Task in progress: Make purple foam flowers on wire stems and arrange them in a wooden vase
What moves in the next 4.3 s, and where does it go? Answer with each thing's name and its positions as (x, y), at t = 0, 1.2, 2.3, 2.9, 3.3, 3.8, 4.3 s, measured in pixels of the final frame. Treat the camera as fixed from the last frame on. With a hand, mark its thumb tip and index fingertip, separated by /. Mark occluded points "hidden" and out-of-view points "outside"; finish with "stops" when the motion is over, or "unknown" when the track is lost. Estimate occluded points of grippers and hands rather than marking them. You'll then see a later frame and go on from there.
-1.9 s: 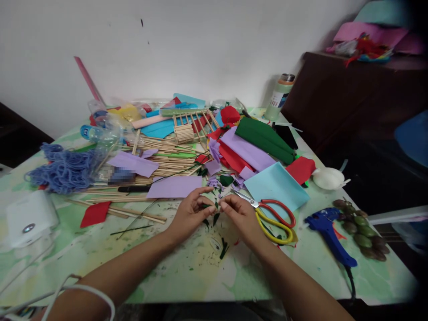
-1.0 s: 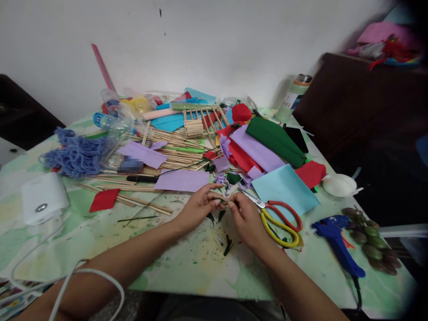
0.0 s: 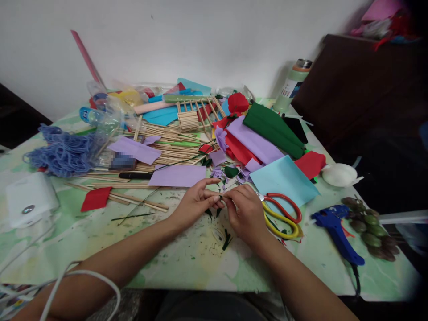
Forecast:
green paper leaf: (220, 197) (218, 192) (207, 179) stops
green paper leaf: hidden hidden (220, 197) (219, 196) (214, 187) (214, 183) (214, 182)
left hand: (223, 196)/(220, 182) (218, 190)/(219, 191) (212, 184)/(211, 184) (211, 183)/(208, 183) (211, 183)/(209, 182) (212, 185)/(208, 182) (214, 187)/(210, 182)
right hand: (230, 198)/(223, 202) (225, 197)/(223, 201) (225, 196)/(221, 194) (224, 196)/(221, 198) (217, 186)/(218, 190) (219, 181)/(218, 184) (218, 182)/(217, 185)

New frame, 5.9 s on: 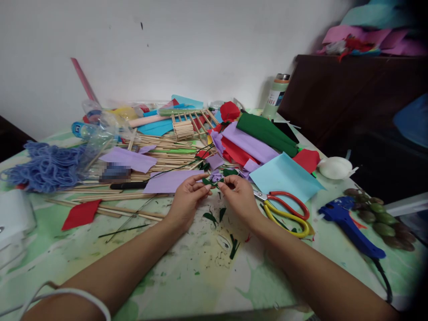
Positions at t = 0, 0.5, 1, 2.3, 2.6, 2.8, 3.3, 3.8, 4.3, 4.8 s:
green paper leaf: (217, 185) (217, 185) (223, 193) (226, 202) stops
blue hot glue gun: (346, 221) (346, 221) (346, 221) (346, 221) (345, 217) (355, 220) (304, 219) (231, 217) stops
left hand: (213, 186)/(209, 175) (214, 187)/(209, 174) (213, 187)/(208, 175) (213, 189)/(208, 184) stops
right hand: (220, 182)/(223, 190) (220, 183)/(222, 190) (225, 192)/(229, 200) (331, 212)/(327, 209) (341, 226)/(350, 221) (353, 230)/(355, 225) unknown

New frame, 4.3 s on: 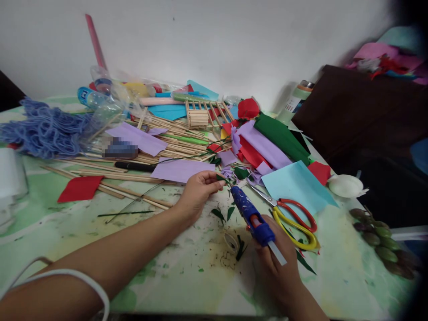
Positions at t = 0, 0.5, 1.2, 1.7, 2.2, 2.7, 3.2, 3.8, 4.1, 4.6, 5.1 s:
green paper leaf: (221, 177) (221, 178) (219, 177) (222, 170) (220, 170) (217, 172) (219, 173) (222, 177) (222, 177) (221, 177) (227, 184)
green paper leaf: (235, 201) (235, 201) (235, 201) (235, 201) (235, 201) (235, 201) (234, 201) (237, 205) (235, 204) (232, 196) (229, 193)
blue hot glue gun: (253, 218) (254, 217) (295, 230) (334, 234) (342, 244) stops
left hand: (228, 183)/(225, 178) (228, 183)/(225, 178) (226, 180)/(223, 175) (223, 176)/(224, 171) (224, 175)/(219, 168) (224, 175)/(219, 169) (225, 176)/(220, 170) (229, 182)/(223, 176) (229, 181)/(223, 176) (227, 181)/(222, 174) (227, 186)/(229, 179)
right hand: (255, 233)/(248, 228) (256, 231)/(250, 228) (293, 245)/(291, 227) (335, 245)/(340, 237) (253, 200)/(248, 200) (239, 200)/(236, 199) (240, 201)/(235, 201) (246, 196)/(241, 194) (239, 203)/(233, 200) (234, 196)/(235, 196) (227, 193)/(236, 196)

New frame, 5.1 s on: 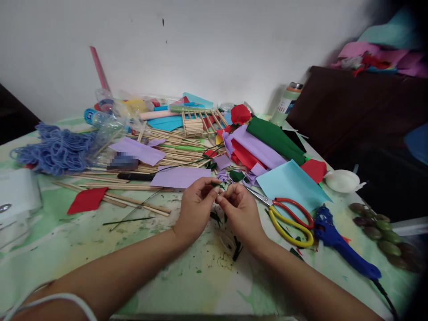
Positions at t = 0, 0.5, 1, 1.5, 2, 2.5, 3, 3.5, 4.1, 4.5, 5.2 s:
green paper leaf: (219, 186) (214, 195) (223, 198) (215, 184) (217, 185) (216, 186) (214, 182) (212, 183) (215, 184) (215, 185) (219, 188)
green paper leaf: (219, 195) (218, 198) (225, 200) (224, 190) (224, 189) (224, 193) hidden hidden hidden hidden (233, 195)
left hand: (219, 189)/(220, 182) (217, 184)/(217, 179) (215, 182)/(213, 175) (222, 187)/(216, 177) (225, 189)/(221, 179) (223, 189)/(220, 180) (221, 186)/(217, 178) (219, 186)/(217, 180) (222, 188)/(220, 179) (223, 189)/(220, 180) (227, 192)/(224, 181)
right hand: (219, 196)/(227, 198) (220, 197)/(225, 196) (224, 200)/(221, 196) (225, 201)/(216, 204) (222, 203)/(212, 208) (222, 209)/(214, 208) (224, 207)/(221, 208) (219, 204)/(215, 205) (226, 205)/(213, 201) (226, 206)/(223, 209) (239, 193)/(238, 197)

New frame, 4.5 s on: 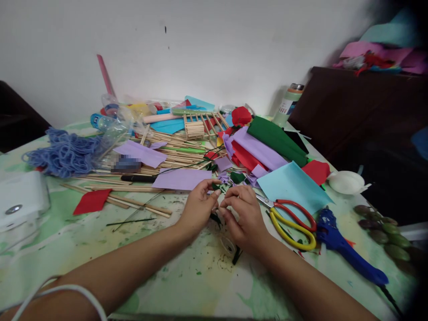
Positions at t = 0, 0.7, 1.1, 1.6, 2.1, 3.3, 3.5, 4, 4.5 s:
green paper leaf: (215, 186) (219, 189) (221, 191) (221, 192) (222, 192) (223, 196) (223, 196) (223, 193) (222, 193)
left hand: (223, 191)/(221, 182) (227, 194)/(224, 183) (229, 196)/(225, 183) (228, 197)/(226, 184) (228, 196)/(226, 184) (231, 201)/(228, 193) (231, 200)/(228, 194) (230, 198)/(226, 188) (231, 198)/(222, 180)
right hand: (225, 207)/(222, 210) (239, 195)/(238, 199) (238, 195)/(237, 199) (239, 196)/(238, 201) (234, 194)/(238, 199) (234, 194)/(236, 200) (234, 193)/(236, 200) (239, 188)/(236, 196) (233, 197)/(234, 201)

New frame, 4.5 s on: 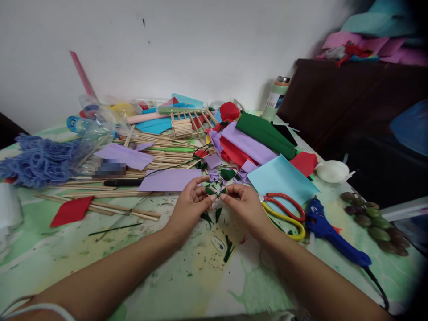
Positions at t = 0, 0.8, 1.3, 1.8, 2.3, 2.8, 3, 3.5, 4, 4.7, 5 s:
green paper leaf: (210, 191) (210, 191) (211, 192) (207, 188) (147, 143) (121, 128) (111, 123) (156, 128) (194, 128) (192, 120) (194, 121)
green paper leaf: (223, 192) (223, 191) (223, 191) (220, 187) (159, 138) (135, 121) (129, 117) (168, 123) (206, 130) stops
purple flower on wire stem: (215, 141) (215, 141) (215, 141) (215, 141) (215, 141) (217, 138) (216, 136) (215, 66) (238, 49) (244, 44) (240, 44)
left hand: (219, 196)/(210, 178) (219, 196)/(211, 178) (220, 198)/(211, 179) (215, 192)/(206, 173) (158, 144)/(143, 134) (129, 128)/(113, 116) (117, 122)/(95, 105) (163, 130)/(150, 100) (198, 134)/(191, 101) (204, 127)/(201, 107) (205, 129)/(203, 109)
right hand: (221, 195)/(223, 198) (221, 195)/(221, 198) (221, 195)/(221, 197) (224, 192)/(224, 193) (215, 176)/(212, 175) (203, 144)/(203, 150) (202, 143)/(202, 149) (203, 88)/(204, 104) (224, 77)/(215, 91) (230, 70)/(215, 81) (229, 73)/(217, 86)

